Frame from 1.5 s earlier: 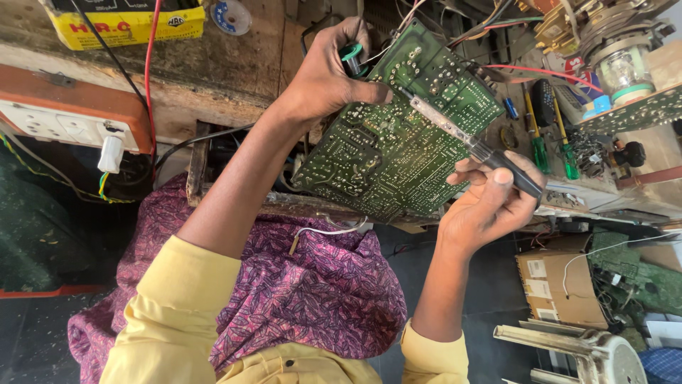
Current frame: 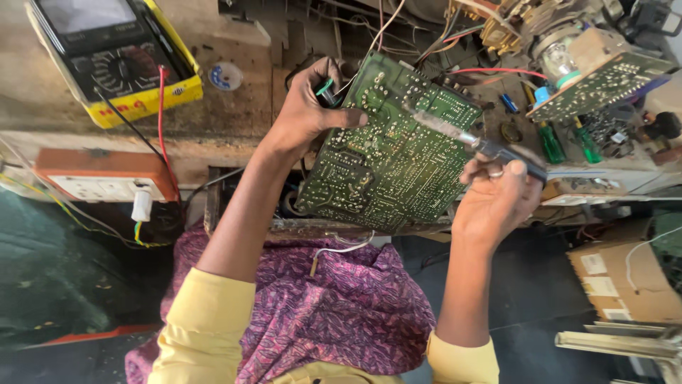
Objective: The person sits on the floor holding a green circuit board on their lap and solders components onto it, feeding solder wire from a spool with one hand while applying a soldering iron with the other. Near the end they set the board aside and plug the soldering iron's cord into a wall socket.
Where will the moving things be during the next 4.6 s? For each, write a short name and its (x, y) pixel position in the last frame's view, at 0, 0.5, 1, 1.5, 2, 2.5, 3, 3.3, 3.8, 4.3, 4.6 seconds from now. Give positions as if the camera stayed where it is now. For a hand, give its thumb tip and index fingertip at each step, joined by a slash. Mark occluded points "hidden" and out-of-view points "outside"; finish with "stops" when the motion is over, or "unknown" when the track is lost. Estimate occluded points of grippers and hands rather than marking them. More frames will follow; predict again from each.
soldering iron with black handle: (476, 143) (450, 142) (447, 140) (448, 140) (449, 140) (454, 140) (481, 143) (496, 156) (481, 172) (477, 179) (479, 180)
left hand: (362, 121)/(331, 95) (357, 121)/(332, 91) (349, 86)/(333, 84) (355, 84)/(332, 91) (355, 84)/(330, 93) (352, 84)/(328, 92) (354, 85)/(330, 93) (354, 82)/(332, 88) (355, 83)/(333, 85) (354, 82)/(335, 84) (342, 67)/(341, 79)
right hand: (516, 164)/(516, 154) (485, 156)/(488, 146) (481, 155)/(484, 145) (488, 153)/(485, 145) (488, 155)/(486, 147) (492, 156)/(490, 151) (527, 163)/(515, 156) (539, 177)/(524, 176) (523, 188)/(503, 185) (515, 189)/(487, 191) (516, 192)/(493, 192)

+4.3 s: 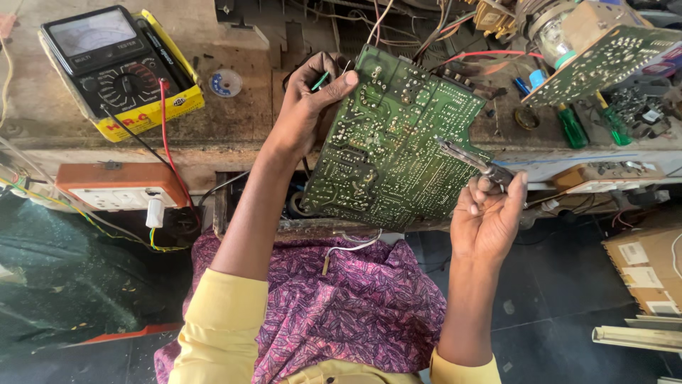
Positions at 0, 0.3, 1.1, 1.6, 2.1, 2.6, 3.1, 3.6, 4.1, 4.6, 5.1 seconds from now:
large green circuit board: (393, 142) (389, 141) (379, 144) stops
soldering iron with black handle: (488, 171) (490, 172) (472, 193) (471, 181) (496, 154) (480, 131) (476, 130) (475, 129) (472, 133) (473, 130) (476, 125)
green spool of solder wire: (322, 83) (331, 94) (391, 233) (383, 215) (327, 137) (339, 118) (341, 115) (347, 113) (354, 112) (355, 109) (360, 107)
left hand: (351, 79)/(333, 83) (337, 65)/(339, 76) (427, 236)/(414, 246) (417, 233)/(401, 218) (353, 132)/(336, 133) (358, 111)/(346, 103) (358, 106)/(346, 102) (364, 105)/(349, 104) (370, 104)/(352, 105) (370, 102)/(353, 103) (377, 101)/(357, 104)
right hand: (530, 179)/(499, 182) (529, 182)/(505, 184) (465, 251)/(497, 224) (453, 216)/(487, 212) (509, 190)/(529, 156) (512, 153)/(513, 130) (515, 151)/(508, 130) (513, 149)/(505, 131) (496, 157)/(503, 133) (499, 154)/(505, 129) (504, 147)/(508, 125)

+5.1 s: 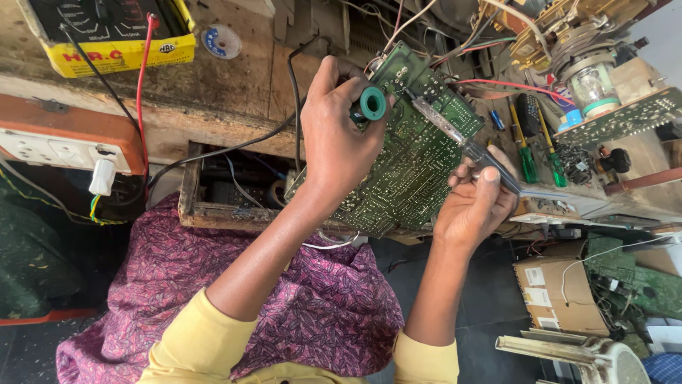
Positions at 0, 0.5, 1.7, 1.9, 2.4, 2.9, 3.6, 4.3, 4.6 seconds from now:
soldering iron with black handle: (469, 146) (470, 144) (467, 145) (482, 162) (464, 195) (465, 155) (491, 128) (478, 127) (477, 126)
green spool of solder wire: (371, 105) (373, 102) (358, 111) (334, 143) (363, 195) (347, 188) (338, 104) stops
left hand: (390, 103)/(369, 101) (391, 100)/(371, 95) (380, 109)/(360, 104) (366, 141)/(348, 139) (396, 208)/(377, 201) (398, 192)/(361, 183) (367, 101)/(354, 93) (367, 99)/(358, 95) (370, 99)/(359, 96)
right hand: (493, 172)/(496, 152) (495, 170)/(499, 149) (492, 175)/(496, 152) (509, 196)/(511, 172) (473, 200)/(474, 179) (423, 174)/(444, 154) (539, 155)/(526, 131) (517, 139)/(512, 130) (517, 140)/(508, 130)

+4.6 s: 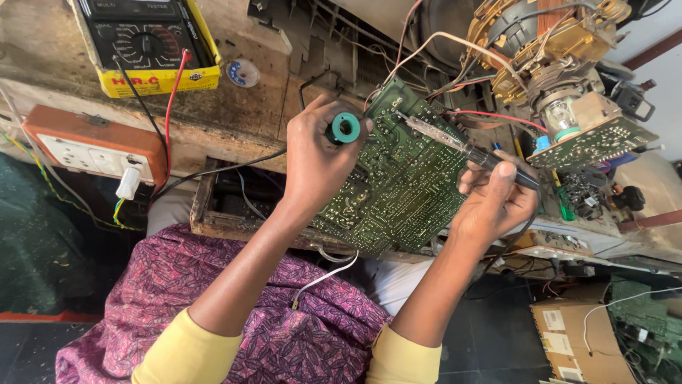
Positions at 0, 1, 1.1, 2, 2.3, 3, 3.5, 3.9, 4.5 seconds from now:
green spool of solder wire: (344, 128) (357, 125) (358, 125) (364, 123) (365, 122) (368, 123) (339, 135) (314, 153) (308, 159)
left hand: (369, 124)/(360, 122) (379, 121)/(366, 116) (380, 121)/(366, 118) (385, 119)/(370, 119) (386, 117)/(371, 116) (389, 118)/(372, 118) (365, 129)/(350, 131) (343, 148)/(327, 151) (339, 154)/(326, 159)
right hand: (509, 167)/(502, 159) (508, 163)/(501, 154) (507, 166)/(503, 156) (506, 174)/(504, 160) (505, 170)/(503, 159) (504, 172)/(502, 160) (505, 176)/(505, 162) (484, 182)/(492, 166) (479, 183)/(493, 165)

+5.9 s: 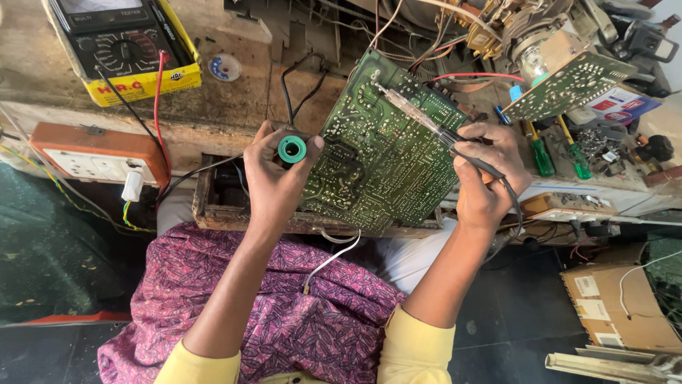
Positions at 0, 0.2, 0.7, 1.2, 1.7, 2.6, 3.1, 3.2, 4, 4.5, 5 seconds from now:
soldering iron with black handle: (444, 134) (445, 134) (447, 136) (444, 135) (444, 134) (446, 133) (473, 139) (476, 147) (436, 140) (444, 109) (462, 129)
green spool of solder wire: (292, 149) (292, 150) (289, 150) (293, 150) (293, 150) (298, 152) (314, 165) (332, 177) (381, 178) (362, 150) (314, 128)
left hand: (321, 141)/(314, 144) (321, 142)/(314, 145) (320, 142)/(313, 148) (322, 144)/(314, 147) (323, 143)/(314, 148) (328, 145)/(317, 153) (346, 161)/(341, 167) (364, 173)/(359, 178) (414, 185)/(407, 189) (378, 158)/(371, 155) (333, 123)/(323, 125)
right hand: (458, 160)/(464, 147) (456, 156)/(465, 146) (460, 158)/(467, 147) (457, 157)/(464, 148) (456, 154)/(467, 145) (457, 153)/(467, 141) (477, 165)/(506, 145) (485, 175)/(512, 155) (431, 170)/(452, 160) (439, 144)/(457, 125) (492, 141)/(494, 132)

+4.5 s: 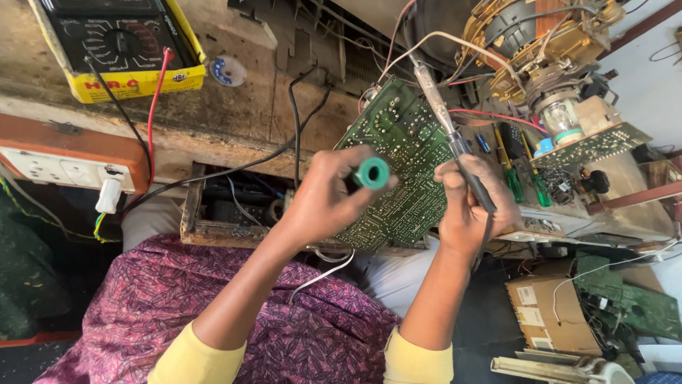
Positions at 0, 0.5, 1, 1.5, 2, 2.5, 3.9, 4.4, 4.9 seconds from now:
soldering iron with black handle: (456, 142) (464, 160) (458, 157) (456, 156) (456, 156) (457, 158) (454, 159) (454, 160) (460, 161)
green spool of solder wire: (372, 174) (324, 147) (326, 145) (328, 144) (333, 144) (342, 140) (335, 96) (331, 94) (329, 97)
left hand: (387, 184)/(380, 180) (345, 144)/(334, 145) (345, 142)/(331, 145) (347, 141)/(331, 146) (351, 140)/(338, 141) (357, 137)/(341, 139) (365, 130)/(355, 93) stops
right hand: (449, 175)/(467, 158) (494, 175)/(492, 165) (492, 167)/(484, 169) (491, 164)/(478, 168) (494, 164)/(481, 167) (492, 171)/(488, 169) (484, 173)/(485, 167) (486, 174)/(486, 166) (493, 174)/(490, 169)

